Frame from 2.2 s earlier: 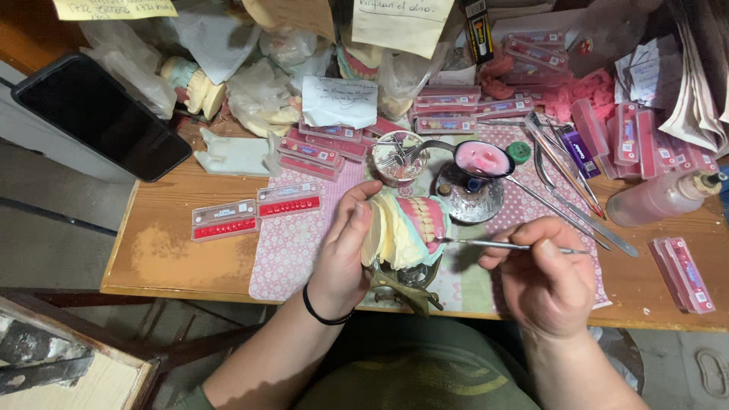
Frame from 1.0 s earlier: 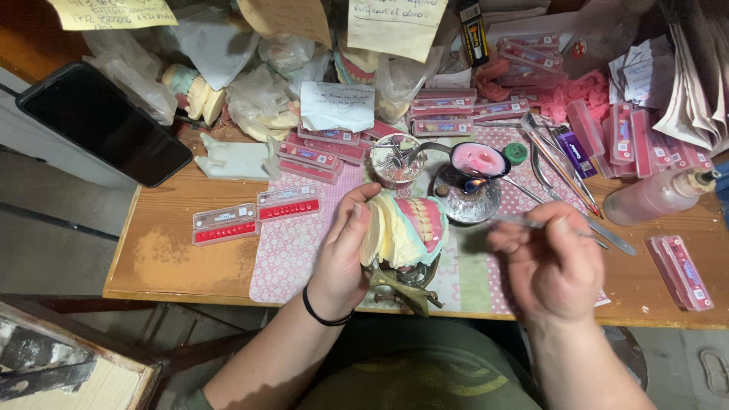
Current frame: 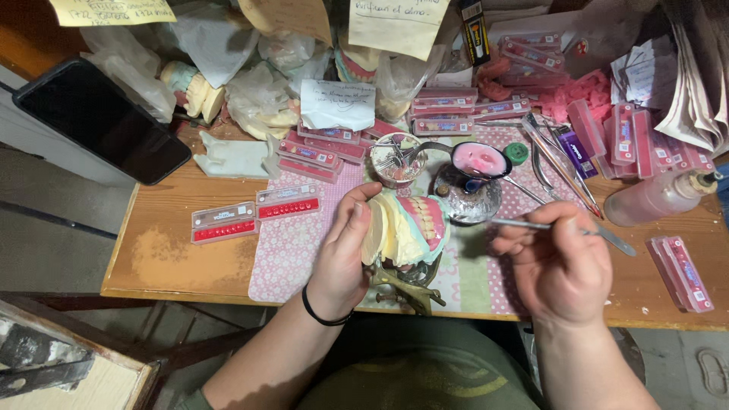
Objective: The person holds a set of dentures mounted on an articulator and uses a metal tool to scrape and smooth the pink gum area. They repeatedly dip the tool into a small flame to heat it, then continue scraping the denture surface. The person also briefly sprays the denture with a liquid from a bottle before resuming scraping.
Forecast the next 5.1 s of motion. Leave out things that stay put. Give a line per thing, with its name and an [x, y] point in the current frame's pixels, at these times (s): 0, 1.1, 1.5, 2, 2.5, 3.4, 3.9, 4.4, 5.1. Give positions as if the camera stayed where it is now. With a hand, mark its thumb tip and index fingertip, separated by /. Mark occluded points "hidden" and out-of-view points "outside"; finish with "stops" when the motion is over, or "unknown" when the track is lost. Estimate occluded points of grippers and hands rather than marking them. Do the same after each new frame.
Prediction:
metal wax spatula: [542, 227] [513, 234] [516, 238] [564, 184] [557, 184] [509, 241] [507, 237] [511, 231] [536, 204]
right hand: [564, 221]/[538, 219] [537, 236]/[514, 228] [543, 234]/[518, 232] [592, 181]/[567, 176] [587, 182]/[562, 178] [534, 244]/[511, 237] [541, 235]/[510, 230] [545, 229]/[515, 225] [560, 197]/[532, 195]

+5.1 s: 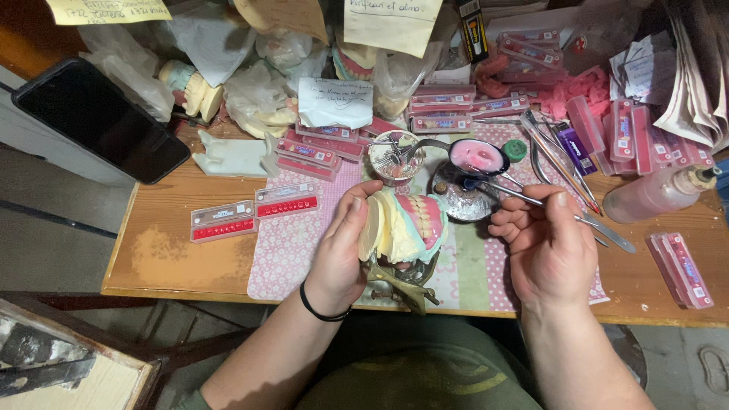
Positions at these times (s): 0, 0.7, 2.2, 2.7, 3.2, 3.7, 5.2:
metal wax spatula: [533, 202] [532, 201] [505, 229] [500, 234] [556, 182] [553, 179] [504, 229]
right hand: [557, 194]/[530, 193] [561, 197]/[533, 196] [532, 227]/[506, 226] [530, 233]/[502, 229] [577, 173]/[558, 174] [577, 173]/[555, 171] [537, 229]/[505, 222]

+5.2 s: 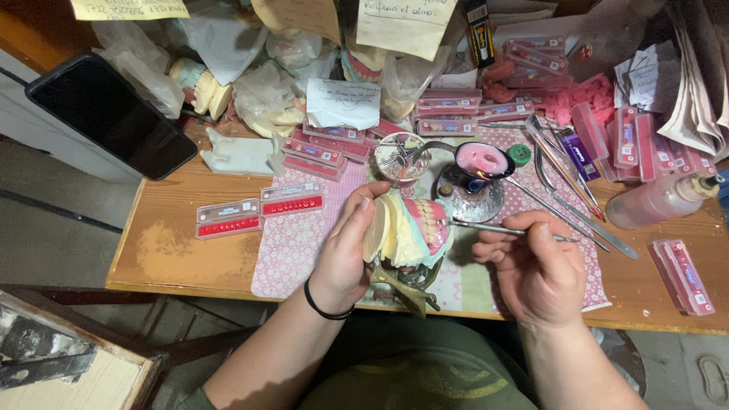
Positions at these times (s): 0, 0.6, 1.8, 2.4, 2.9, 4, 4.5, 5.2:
metal wax spatula: [510, 231] [509, 239] [510, 229] [562, 183] [557, 189] [511, 228] [513, 229] [509, 237]
right hand: [543, 232]/[511, 224] [543, 237]/[513, 232] [543, 229]/[508, 221] [586, 178]/[560, 176] [591, 191]/[563, 185] [547, 230]/[507, 219] [546, 228]/[510, 220] [545, 237]/[508, 227]

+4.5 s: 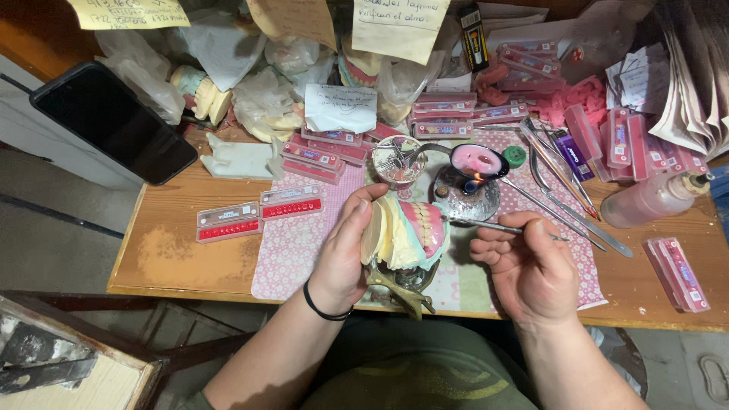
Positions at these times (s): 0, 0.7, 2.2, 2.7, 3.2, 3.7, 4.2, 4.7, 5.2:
dentures on articulator: [404, 240] [404, 240] [406, 240] [401, 241] [343, 212] [357, 217] stops
metal wax spatula: [507, 229] [502, 236] [571, 200] [611, 214] [523, 217] stops
left hand: [366, 203]/[384, 189] [366, 203]/[384, 188] [367, 204]/[384, 190] [362, 205]/[380, 189] [290, 184]/[322, 166] [304, 190]/[325, 171] stops
right hand: [539, 227]/[504, 220] [537, 236]/[502, 228] [584, 193]/[574, 192] [621, 227]/[598, 200] [533, 224]/[522, 213] [449, 264]/[444, 258] [430, 262]/[429, 267] [438, 259]/[434, 259] [450, 254]/[444, 263]

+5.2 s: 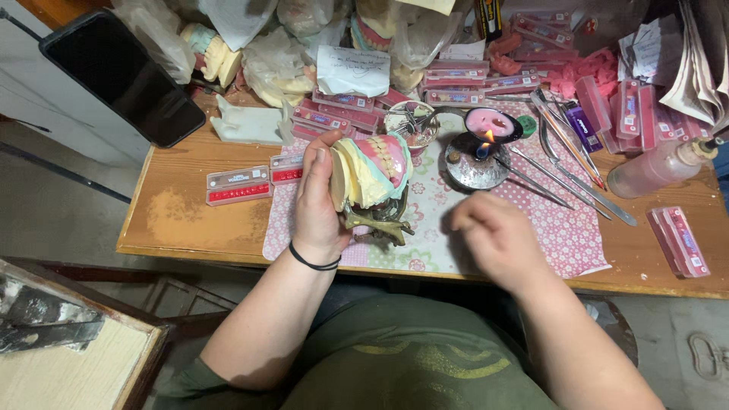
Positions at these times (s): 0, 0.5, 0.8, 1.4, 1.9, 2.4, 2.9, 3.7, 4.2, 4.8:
dentures on articulator: [372, 180] [368, 179] [366, 179] [365, 179] [366, 179] [366, 182] [370, 196] [390, 214] stops
left hand: [321, 149]/[337, 133] [320, 151]/[334, 134] [318, 151]/[332, 134] [316, 150]/[331, 133] [318, 152]/[330, 133] [313, 157]/[323, 133] [353, 225]/[314, 160] [389, 277]/[356, 177] [331, 141]/[341, 130] [403, 99]/[416, 83]
right hand: [460, 219]/[453, 228] [520, 93]/[537, 102] [500, 102]/[522, 104] [506, 108]/[511, 92] [545, 108]/[528, 69] [552, 114]/[540, 63] [397, 277]/[419, 162] [397, 264]/[416, 166] [399, 263]/[420, 165] [401, 263]/[422, 164]

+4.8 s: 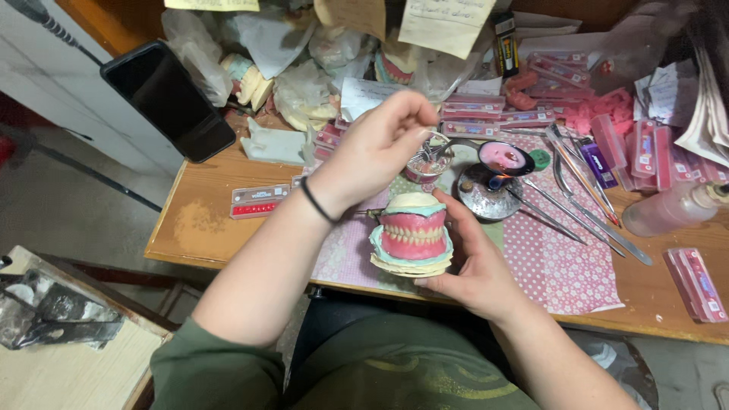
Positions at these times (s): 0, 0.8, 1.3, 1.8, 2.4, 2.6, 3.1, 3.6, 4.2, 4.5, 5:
dentures on articulator: [411, 235] [418, 233] [421, 232] [419, 233] [419, 232] [419, 230] [414, 223] [409, 220] stops
metal wax spatula: [547, 218] [547, 218] [547, 218] [547, 218] [547, 218] [547, 218] [547, 218] [551, 223] [557, 231] stops
round metal alcohol burner: [489, 192] [489, 192] [489, 192] [489, 192] [489, 192] [489, 192] [489, 192] [493, 194] [490, 208] stops
left hand: [424, 132]/[437, 119] [533, 119]/[531, 109] [520, 137]/[527, 96] [437, 187]/[474, 110] [437, 187]/[461, 104] [431, 184]/[436, 120] [419, 272]/[409, 176] [418, 264]/[394, 176] [413, 264]/[388, 174] [416, 263]/[392, 175] [410, 265]/[390, 175]
right hand: [415, 286]/[439, 191] [420, 282]/[442, 190] [427, 277]/[441, 191] [418, 282]/[440, 189] [419, 282]/[443, 188] [418, 279]/[442, 189] [475, 252]/[484, 222] [480, 231]/[514, 172] [537, 224]/[557, 200] [578, 223]/[584, 241] [590, 219]/[588, 247]

